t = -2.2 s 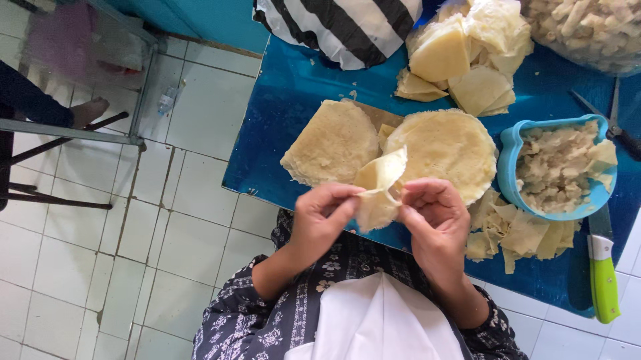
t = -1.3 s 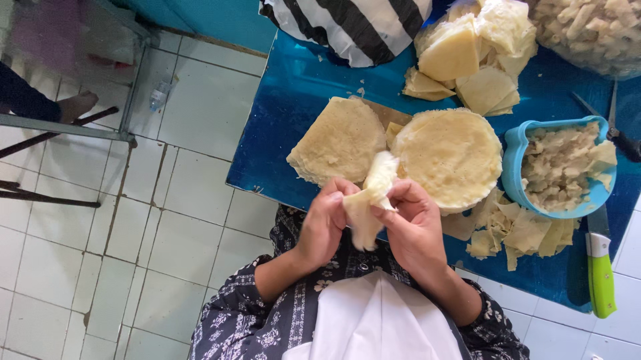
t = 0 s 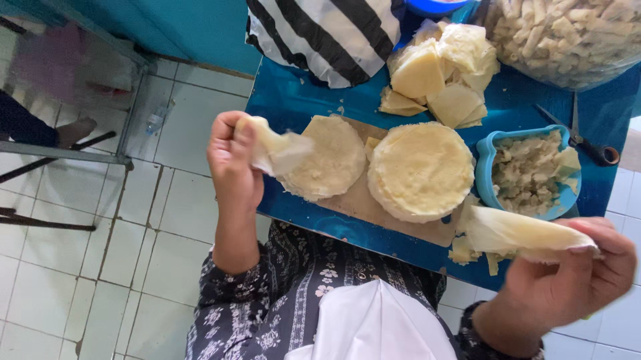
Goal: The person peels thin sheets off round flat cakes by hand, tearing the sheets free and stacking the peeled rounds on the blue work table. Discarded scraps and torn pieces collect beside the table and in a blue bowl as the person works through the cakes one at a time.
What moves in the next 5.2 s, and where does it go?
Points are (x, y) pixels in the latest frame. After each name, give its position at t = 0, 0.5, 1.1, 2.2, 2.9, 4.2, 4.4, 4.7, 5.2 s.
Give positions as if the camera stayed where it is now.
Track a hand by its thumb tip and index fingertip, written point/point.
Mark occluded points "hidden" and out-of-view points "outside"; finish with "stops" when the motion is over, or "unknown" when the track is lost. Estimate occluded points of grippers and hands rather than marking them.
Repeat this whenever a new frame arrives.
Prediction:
thin round pastry sheet: (526, 235) (445, 229) (433, 181) (421, 167) (430, 172) (430, 172) (430, 172) (430, 172) hidden
thin round pastry sheet: (272, 148) (312, 160) (312, 160) (312, 160) (320, 167) (450, 270) (449, 236) (440, 209) (421, 181)
left hand: (263, 128)/(267, 128) (412, 243)/(434, 178) (410, 172)/(403, 170) (380, 138)/(379, 118) (311, 166)/(303, 156) (421, 261)/(435, 239) (421, 222)/(423, 213) (421, 185)/(417, 180) (409, 139)/(404, 138)
right hand: (560, 235)/(558, 237) (461, 209)/(472, 200) (461, 172)/(459, 162) (419, 207)/(417, 199) (337, 169)/(334, 146) (448, 249)/(444, 234) (461, 229)/(458, 212) (482, 194)/(471, 186) (447, 152)/(454, 146)

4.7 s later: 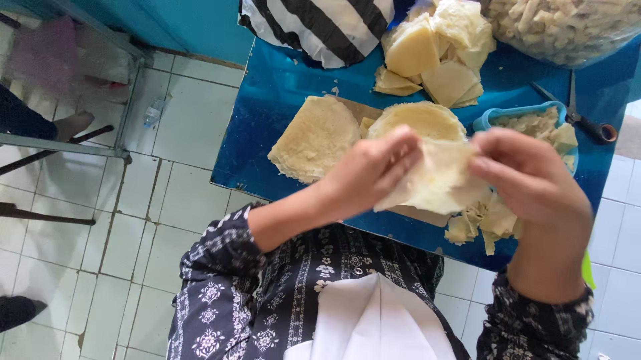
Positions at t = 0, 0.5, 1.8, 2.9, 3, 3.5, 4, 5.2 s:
thin round pastry sheet: (433, 177) (415, 154) (395, 136) (395, 136) (395, 136) (395, 136) hidden hidden
thin round pastry sheet: (314, 138) (314, 138) (309, 125) (281, 129) (296, 143) (414, 169) (413, 152) (413, 148)
left hand: (414, 158)/(410, 154) (403, 115)/(398, 114) (322, 163)/(322, 154) (254, 105)/(263, 94) (291, 122)/(301, 112) (377, 167)/(381, 156) (392, 131)/(388, 123) (271, 129)/(269, 134)
right hand: (477, 168)/(466, 160) (443, 129)/(449, 122) (325, 160)/(331, 149) (314, 182)/(315, 172) (330, 169)/(335, 152) (452, 162)/(454, 149) (442, 131)/(443, 124) (325, 191)/(318, 185)

